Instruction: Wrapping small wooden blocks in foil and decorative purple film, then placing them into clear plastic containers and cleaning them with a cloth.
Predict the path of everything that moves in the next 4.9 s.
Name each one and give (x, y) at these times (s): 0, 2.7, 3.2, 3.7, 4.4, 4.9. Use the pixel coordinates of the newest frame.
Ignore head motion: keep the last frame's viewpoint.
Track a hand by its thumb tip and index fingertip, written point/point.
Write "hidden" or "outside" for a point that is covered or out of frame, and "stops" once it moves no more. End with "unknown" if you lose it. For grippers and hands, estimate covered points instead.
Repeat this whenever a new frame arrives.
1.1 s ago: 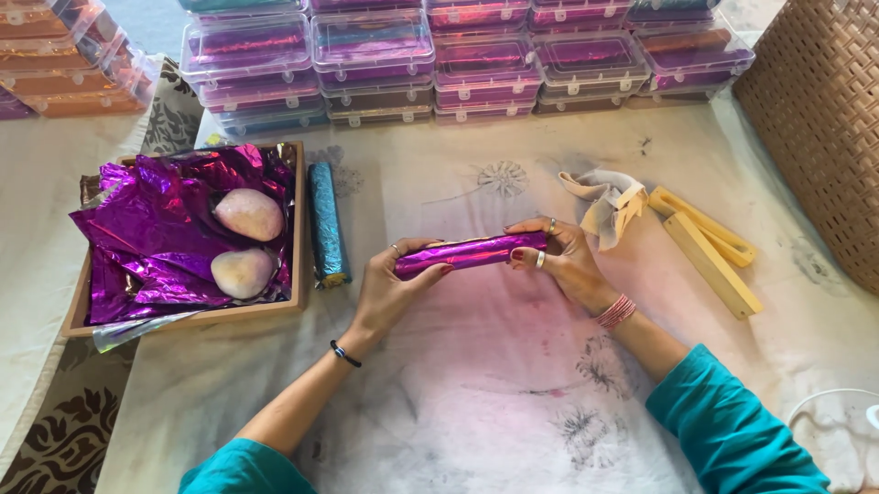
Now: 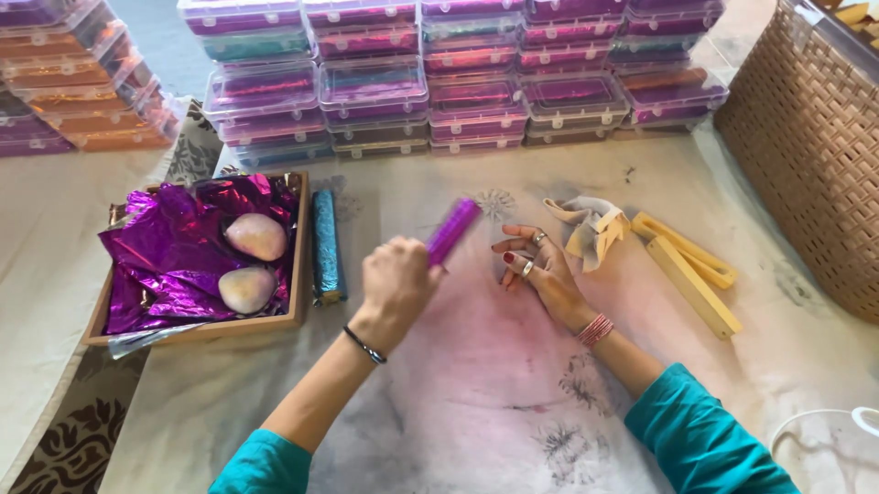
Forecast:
purple foil roll: (448, 237) (358, 221) (357, 224) (356, 238) stops
clear plastic hinged container: hidden hidden (486, 223) (493, 257) (496, 246) (485, 258)
left hand: (438, 266)/(409, 263) (365, 235)/(356, 233) (382, 235)/(352, 229) (464, 298)/(450, 239) (477, 296)/(482, 252) (464, 299)/(447, 230)

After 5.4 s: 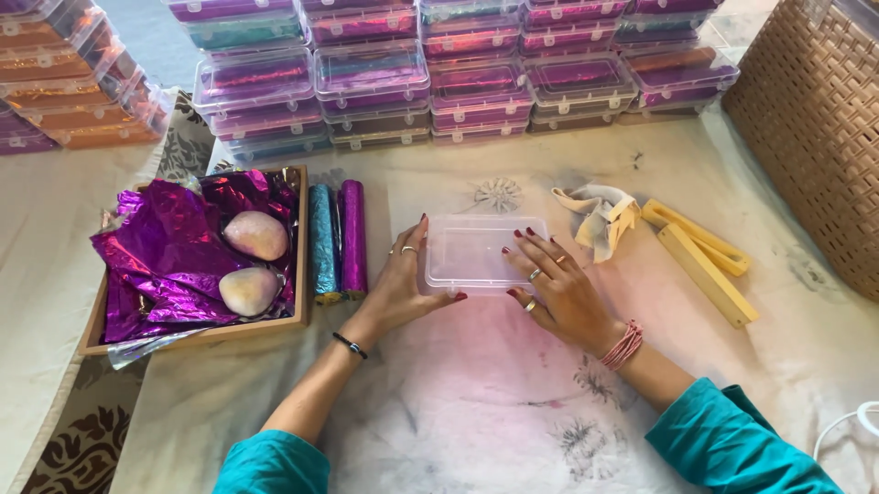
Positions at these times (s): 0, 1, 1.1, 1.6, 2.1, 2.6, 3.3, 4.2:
clear plastic hinged container: (486, 255) (479, 270) (487, 274) (500, 273) (500, 274) (489, 258) (487, 250) (484, 264)
pale yellow cloth: (600, 217) (600, 217) (600, 217) (600, 217) (600, 217) (589, 204) (542, 208) (491, 271)
left hand: (463, 301)/(422, 217) (463, 319)/(417, 208) (464, 324)/(422, 212) (469, 348)/(447, 229) (466, 343)/(446, 223) (474, 322)/(422, 215) (482, 321)/(415, 215) (481, 326)/(415, 219)
right hand: (514, 292)/(507, 252) (519, 294)/(521, 259) (535, 271)/(537, 237) (560, 230)/(556, 229) (556, 234)/(556, 229) (592, 222)/(621, 186) (554, 244)/(557, 224) (507, 292)/(496, 280)

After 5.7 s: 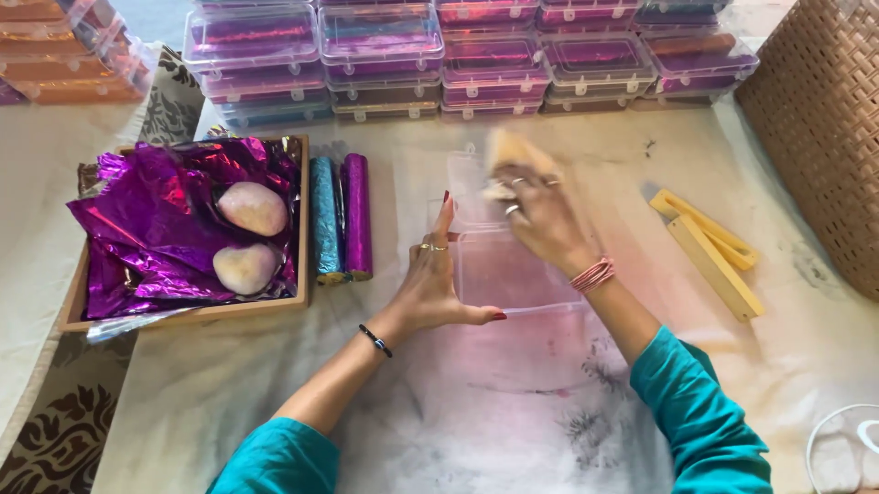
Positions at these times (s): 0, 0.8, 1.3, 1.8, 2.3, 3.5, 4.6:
clear plastic hinged container: (515, 254) (505, 253) (516, 223) (491, 238) (495, 243) (442, 217) (501, 245)
pale yellow cloth: (515, 165) (494, 154) (549, 145) (475, 176) (495, 166) (525, 161) (595, 149)
left hand: (498, 318)/(444, 198) (514, 328)/(442, 194) (434, 213)/(415, 181) (420, 216)/(455, 231) (424, 223)/(456, 201) (349, 188)/(388, 192) (525, 291)/(517, 254)
right hand: (511, 209)/(491, 179) (477, 213)/(497, 171) (596, 160)/(609, 142) (457, 242)/(444, 208) (487, 222)/(462, 171) (544, 223)/(535, 191) (551, 194)/(536, 193)

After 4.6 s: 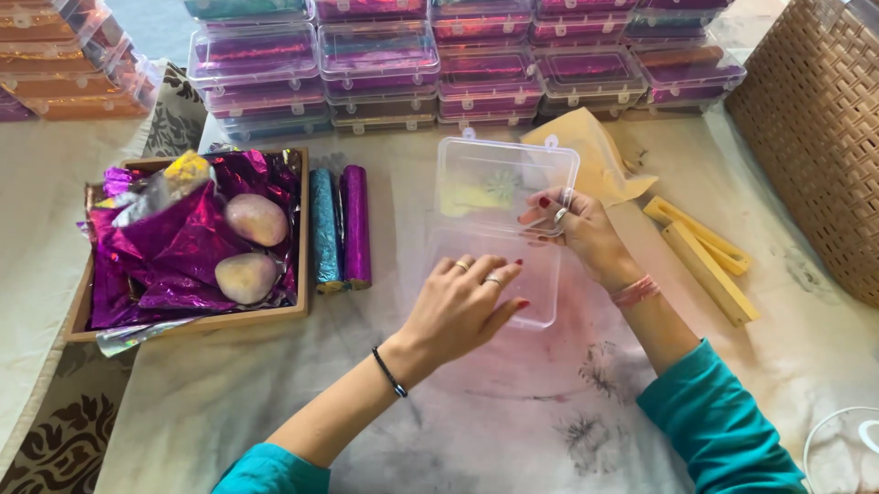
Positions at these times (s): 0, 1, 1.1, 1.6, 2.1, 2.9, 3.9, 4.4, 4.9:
purple foil roll: (356, 226) (373, 233) (375, 234) (395, 239) (449, 250) (456, 250) (484, 259) (481, 271) (497, 271)
clear plastic hinged container: (499, 254) (496, 239) (496, 241) (488, 243) (498, 240) (498, 240) (486, 247) (482, 247) (490, 241)
left hand: (521, 299)/(514, 262) (372, 246)/(356, 209) (376, 249)/(360, 209) (403, 250)/(382, 217) (451, 268)/(453, 238) (453, 252)/(469, 225) (468, 294)/(414, 190) (466, 294)/(418, 195) (389, 231)/(357, 218)
right hand: (547, 204)/(532, 203) (543, 216)/(563, 186) (540, 216)/(555, 201) (510, 283)/(499, 260) (521, 217)/(509, 228) (504, 249)/(495, 244) (517, 261)/(515, 251) (514, 278)/(510, 263) (517, 255)/(518, 237)

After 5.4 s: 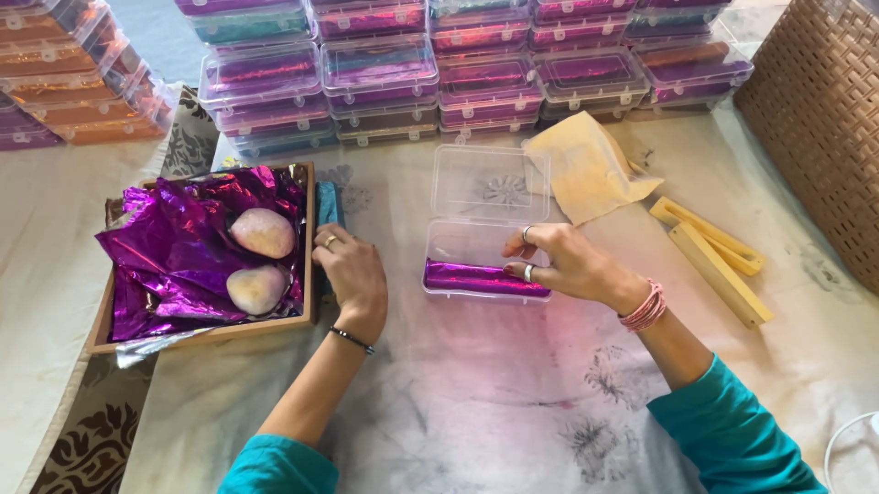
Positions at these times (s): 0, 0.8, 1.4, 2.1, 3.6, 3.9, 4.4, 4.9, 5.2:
teal foil roll: (331, 231) (337, 232) (388, 231) (491, 252) (488, 253) (489, 256) (488, 250) stops
left hand: (353, 245)/(331, 240) (345, 235)/(329, 223) (390, 241)/(357, 204) (462, 273)/(479, 223) (422, 228)/(419, 211) (429, 232)/(428, 213) (444, 237)/(426, 215) (441, 237)/(428, 205) (438, 238)/(421, 204)
right hand: (511, 270)/(509, 252) (509, 266)/(504, 253) (504, 257)/(498, 253) (545, 206)/(507, 219) (519, 251)/(513, 243) (512, 255)/(501, 246) (516, 246)/(508, 239) (508, 246)/(507, 233) (537, 227)/(549, 199)

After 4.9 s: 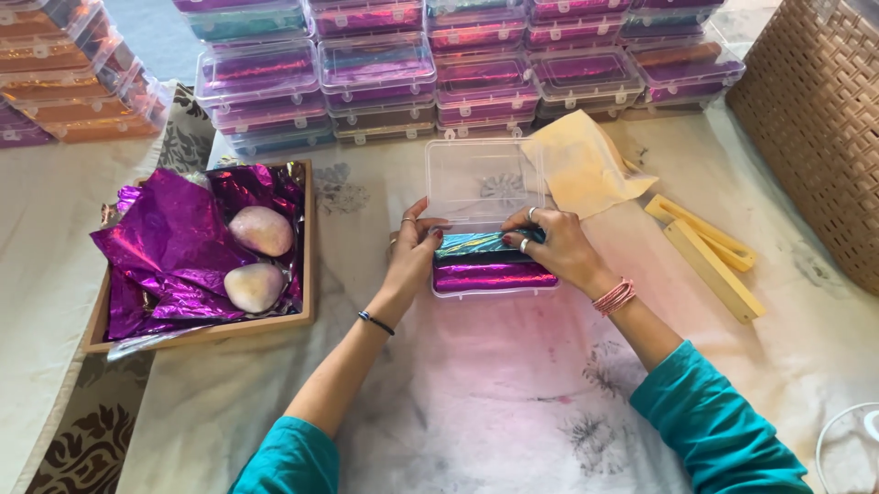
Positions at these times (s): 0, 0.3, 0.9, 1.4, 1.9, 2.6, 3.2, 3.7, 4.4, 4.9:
purple foil roll: (494, 276) (494, 276) (494, 276) (494, 276) (494, 276) (494, 276) (494, 276) (468, 262) (484, 67) (468, 58)
teal foil roll: (488, 244) (490, 242) (490, 242) (490, 242) (490, 242) (490, 242) (490, 242) (465, 226) (491, 46) (473, 38)
clear plastic hinged container: (492, 251) (495, 250) (492, 250) (490, 250) (491, 251) (491, 260) (491, 258) (466, 243) (496, 55) (479, 47)
left hand: (441, 231)/(428, 200) (438, 233)/(421, 199) (433, 234)/(421, 203) (429, 232)/(424, 205) (429, 231)/(432, 206) (435, 243)/(444, 222) (500, 302)/(505, 250) (479, 276)/(478, 239) (490, 294)/(483, 247) (484, 292)/(480, 247)
right hand: (508, 240)/(507, 227) (537, 221)/(548, 193) (542, 225)/(555, 190) (550, 223)/(543, 199) (545, 225)/(535, 198) (547, 225)/(537, 218) (546, 229)/(537, 225) (498, 278)/(486, 248) (517, 99)/(508, 67) (507, 90)/(495, 53)

